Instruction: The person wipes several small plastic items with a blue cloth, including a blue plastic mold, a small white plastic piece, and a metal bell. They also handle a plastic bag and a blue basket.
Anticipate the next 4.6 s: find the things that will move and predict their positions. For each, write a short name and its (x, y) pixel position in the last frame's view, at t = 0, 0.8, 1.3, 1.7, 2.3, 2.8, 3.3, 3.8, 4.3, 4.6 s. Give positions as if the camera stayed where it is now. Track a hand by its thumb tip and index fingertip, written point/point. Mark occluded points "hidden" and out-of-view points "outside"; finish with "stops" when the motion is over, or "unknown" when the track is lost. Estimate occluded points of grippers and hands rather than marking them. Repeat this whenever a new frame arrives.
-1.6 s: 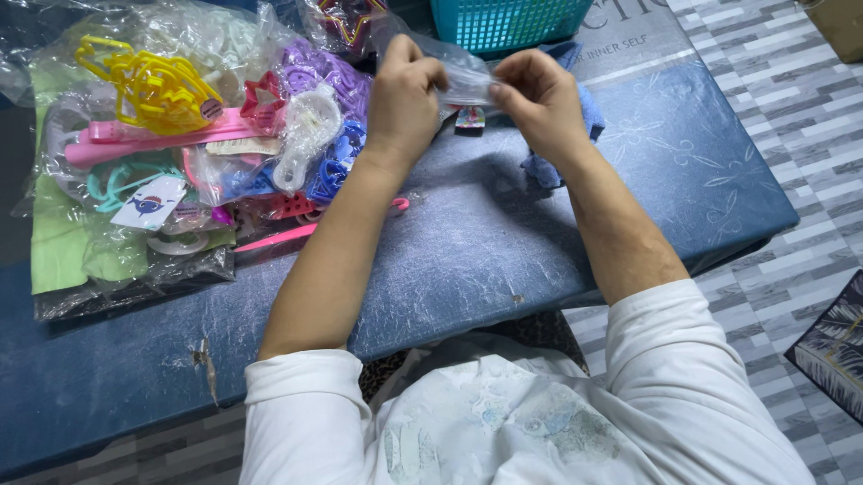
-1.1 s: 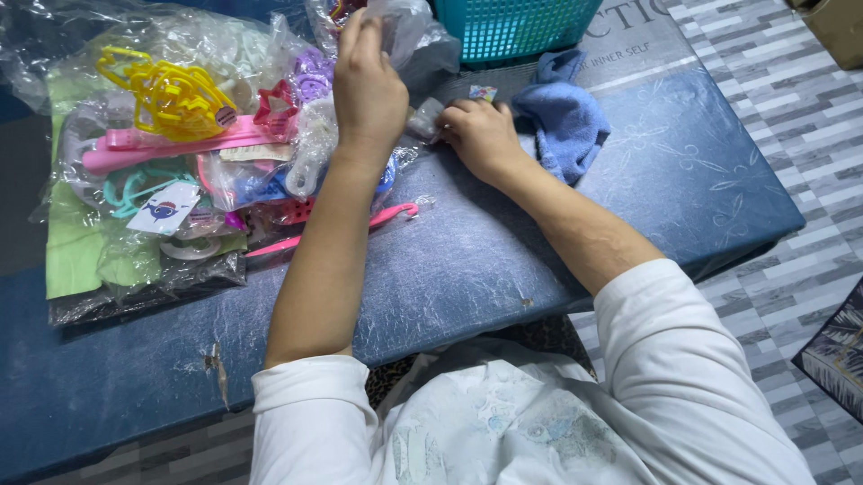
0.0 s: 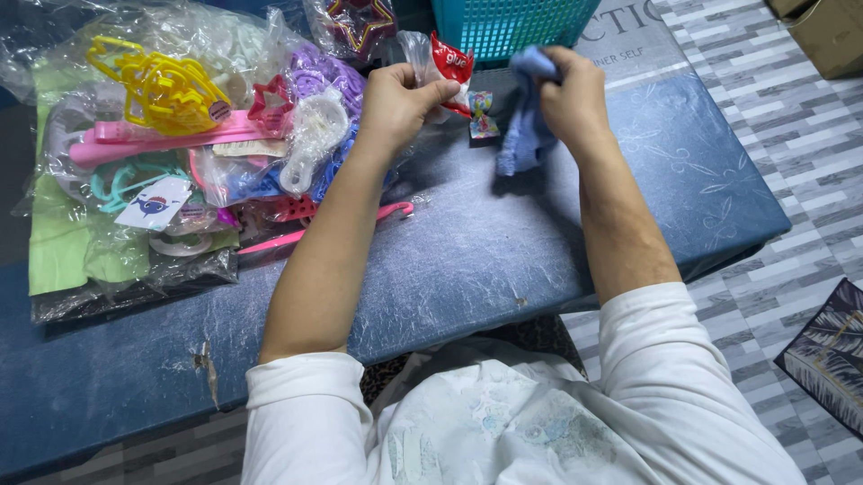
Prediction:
blue cloth: (526, 115) (493, 120) (492, 146) (524, 151) (519, 158) stops
small clear plastic bag: (411, 57) (455, 64) (462, 150) (446, 140) (445, 66) (433, 54) (448, 72) (431, 76) (445, 78) (460, 72)
red and white glue sachet: (452, 74) (486, 69) (482, 92) (467, 81) (482, 80) (481, 79) (474, 76) (496, 100) (484, 71) hidden
left hand: (453, 87)/(444, 87) (474, 90)/(481, 83) (489, 97)/(490, 94) (462, 85)/(462, 82) (445, 59)/(443, 34) (420, 76)/(427, 39) (455, 100)/(450, 39) (470, 111)/(497, 62) (495, 121)/(523, 71) (463, 93)/(445, 6)
right hand: (540, 78)/(533, 55) (529, 48)/(503, 51) (519, 61)/(495, 90) (521, 67)/(529, 94) (490, 85)/(493, 65) (489, 88)/(496, 73) (477, 91)/(485, 78) (480, 108)/(498, 103) (501, 92)/(503, 90) (505, 78)/(508, 52)

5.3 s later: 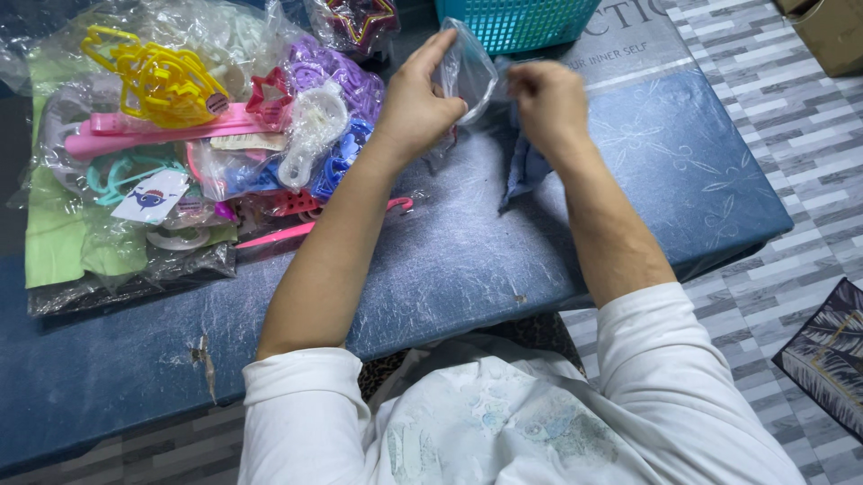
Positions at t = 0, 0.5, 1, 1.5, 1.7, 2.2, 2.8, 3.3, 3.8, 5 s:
small clear plastic bag: (465, 84) (481, 95) (488, 112) (483, 101) (478, 93) (463, 104) (434, 92) (478, 82) (470, 81) (281, 126)
red and white glue sachet: hidden hidden hidden (465, 152) (467, 142) (460, 142) (433, 128) (470, 147) (467, 103) (284, 138)
colorful bow on a card: (503, 81) (494, 68) hidden hidden hidden hidden hidden (463, 109) (473, 68) hidden
left hand: (453, 105)/(447, 31) (463, 112)/(467, 46) (485, 120)/(499, 47) (481, 98)/(472, 16) (485, 81)/outside (465, 62)/outside (429, 55)/(424, 1) (471, 157)/(489, 101) (470, 103)/(459, 45) (278, 129)/(225, 111)
right hand: (517, 80)/(510, 72) (528, 60)/(520, 53) (497, 82)/(494, 75) (492, 93)/(489, 79) (474, 122)/(507, 22) (486, 115)/(499, 21) (423, 92)/(429, 69) (486, 42)/(477, 51) (470, 80)/(464, 70) (281, 135)/(275, 107)

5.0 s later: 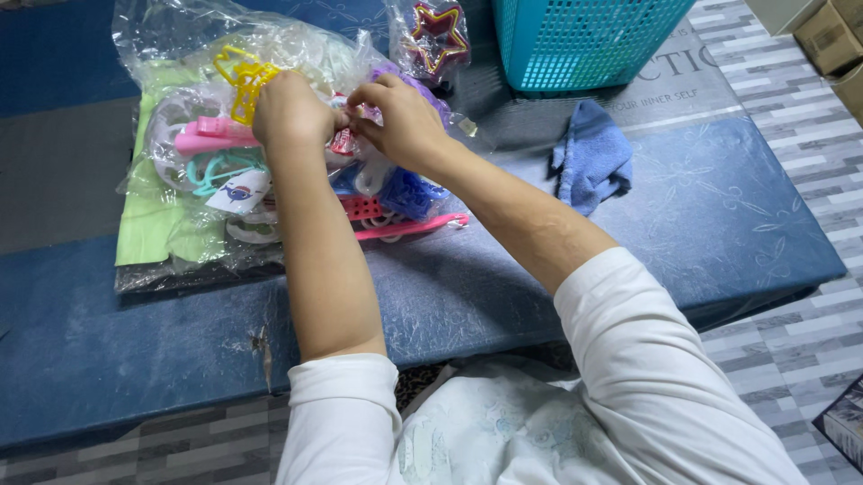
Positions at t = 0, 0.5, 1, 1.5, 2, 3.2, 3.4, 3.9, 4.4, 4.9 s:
blue cloth: (591, 155) (591, 155) (681, 97) (711, 24) (773, 26) (806, 90) (804, 89) (821, 25) (800, 11) outside
small clear plastic bag: (343, 128) (344, 126) (316, 100) stops
red and white glue sachet: (343, 140) (341, 141) (321, 127) stops
colorful bow on a card: hidden (345, 110) (313, 95) stops
turquoise plastic basket with lid: (587, 34) (587, 34) (587, 34) outside outside outside outside outside outside outside
clear bag of metal molds: hidden hidden hidden hidden hidden hidden hidden outside outside (595, 116)
left hand: (350, 124)/(307, 104) (324, 98)/(299, 79) (442, 108)/(415, 64) (527, 121)/(517, 83) (606, 15)/(609, 15) (638, 32)/(634, 34) (656, 31)/(652, 31) outside outside (575, 164)/(585, 155)
right hand: (355, 127)/(354, 103) (524, 150)/(536, 113) (628, 66)/(644, 10) (615, 13)/outside (674, 92)/(695, 52) (697, 114)/(733, 71) (694, 114)/(730, 70) (694, 89)/(726, 50) (688, 84)/(717, 43) (699, 73)/(729, 34)

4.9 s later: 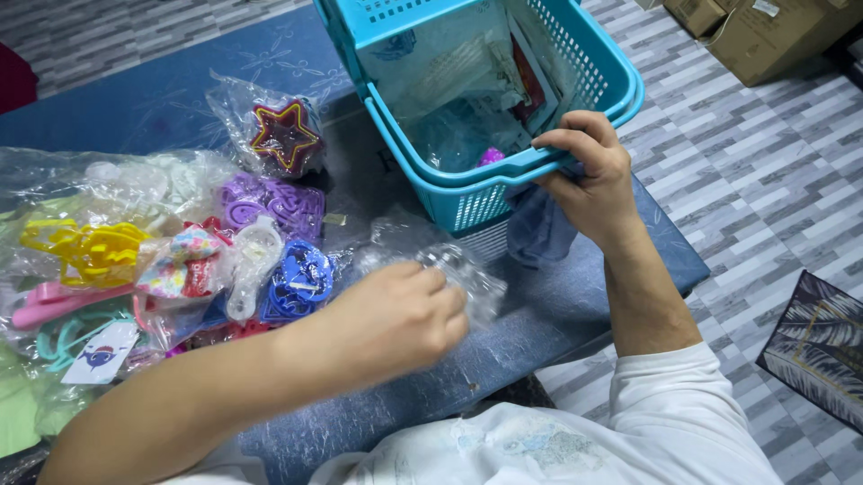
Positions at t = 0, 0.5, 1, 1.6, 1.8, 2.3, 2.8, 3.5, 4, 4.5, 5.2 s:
turquoise plastic basket with lid: (488, 94) (485, 88) (502, 73) (510, 78) (513, 81) (510, 82) (518, 87) (509, 81) (514, 78) stops
clear bag of metal molds: (438, 267) (393, 222) (394, 255) stops
clear bag with purple plastic piece: (488, 156) (488, 156) (488, 156) (488, 156) (514, 169) (511, 129) (622, 28) (389, 196) (359, 214) stops
metal piping nozzle on a card: hidden hidden hidden hidden hidden hidden hidden (412, 111) (418, 89) (424, 70) (444, 86)
left hand: (430, 331)/(437, 319) (422, 279)/(424, 273) (479, 111)/(489, 109) (483, 128)/(492, 126) (471, 150)/(479, 146) (472, 139)/(482, 126) (529, 65)/(547, 47) (379, 199)/(363, 178) (436, 133)/(440, 130) (427, 117)/(433, 116) (435, 107)/(436, 104)
right hand: (530, 174)/(540, 142) (528, 172)/(539, 142) (542, 186)/(551, 159) (543, 195)/(553, 171) (537, 197)/(551, 169) (535, 193)/(548, 167) (537, 186)/(548, 158) stops

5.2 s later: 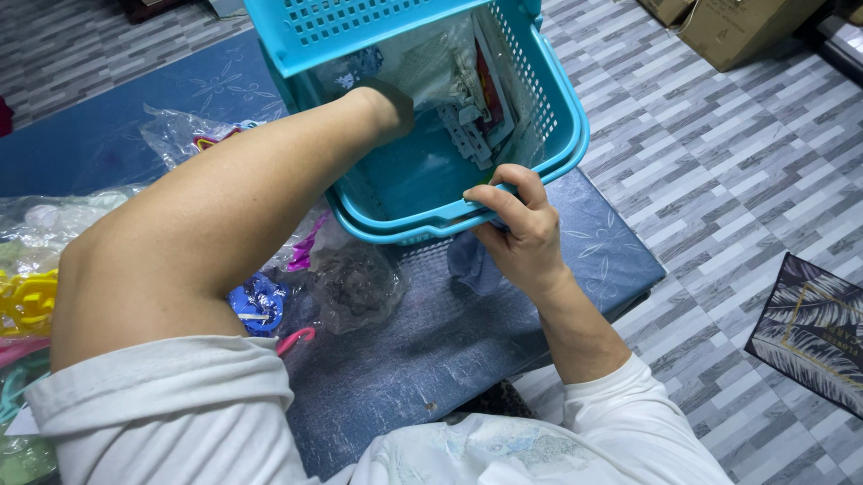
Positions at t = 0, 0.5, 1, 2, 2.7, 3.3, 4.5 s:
blue cloth: (473, 261) (471, 248) (446, 186) (453, 229) (481, 197) (469, 205) (447, 226)
turquoise plastic basket with lid: (431, 110) (424, 115) (377, 122) (321, 230) stops
metal piping nozzle on a card: (386, 115) (399, 132) (326, 54) (439, 212) (426, 207) (436, 208) (422, 212)
left hand: (383, 134)/(385, 130) (386, 124)/(383, 118) (193, 66)/(197, 72) (416, 198)/(422, 181) (402, 203)/(420, 200) (413, 209)/(430, 204) (413, 209)/(427, 199)
right hand: (464, 216)/(469, 193) (456, 198)/(463, 170) (435, 131)/(437, 102) (444, 187)/(439, 183) (515, 169)/(482, 167) (477, 160)/(467, 153) (434, 196)/(442, 188)

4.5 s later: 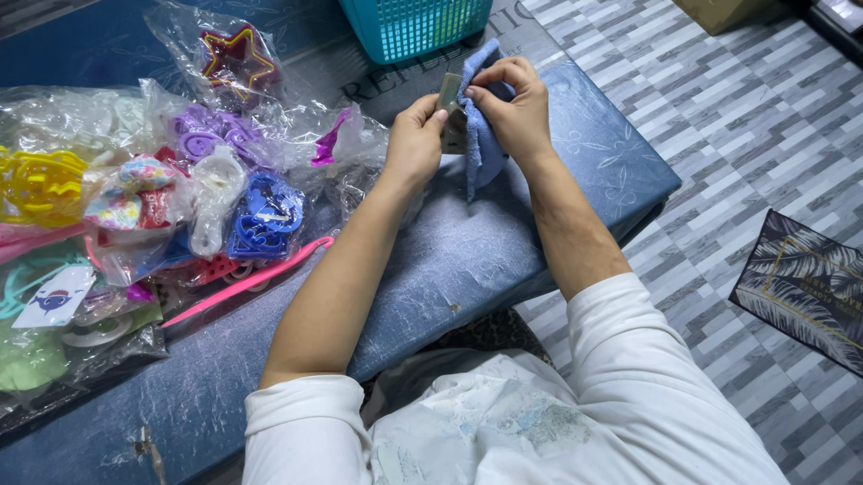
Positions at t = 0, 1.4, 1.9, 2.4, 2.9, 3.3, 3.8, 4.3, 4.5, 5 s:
blue cloth: (480, 124) (469, 128) (484, 115) (481, 90) (495, 101) (496, 124) (489, 105) (484, 121) (475, 137) (487, 116)
metal piping nozzle on a card: (452, 115) (447, 73) (452, 79) (427, 66) (455, 101) (455, 147) (446, 71) (437, 102) (432, 109) (443, 109)
left hand: (445, 109)/(459, 100) (402, 81)/(405, 65) (426, 91)/(426, 88) (410, 83)/(409, 85) (434, 112)/(436, 100) (444, 130)/(444, 124) (443, 92)/(451, 94) (421, 93)/(421, 92) (415, 91)/(421, 90) (430, 113)/(429, 76)
right hand: (470, 91)/(478, 83) (464, 90)/(456, 87) (478, 80)/(471, 88) (475, 90)/(474, 73) (481, 78)/(494, 61) (471, 107)/(478, 93) (510, 60)/(498, 63) (488, 92)/(492, 56) (462, 126)/(464, 75) (471, 115)/(476, 60)

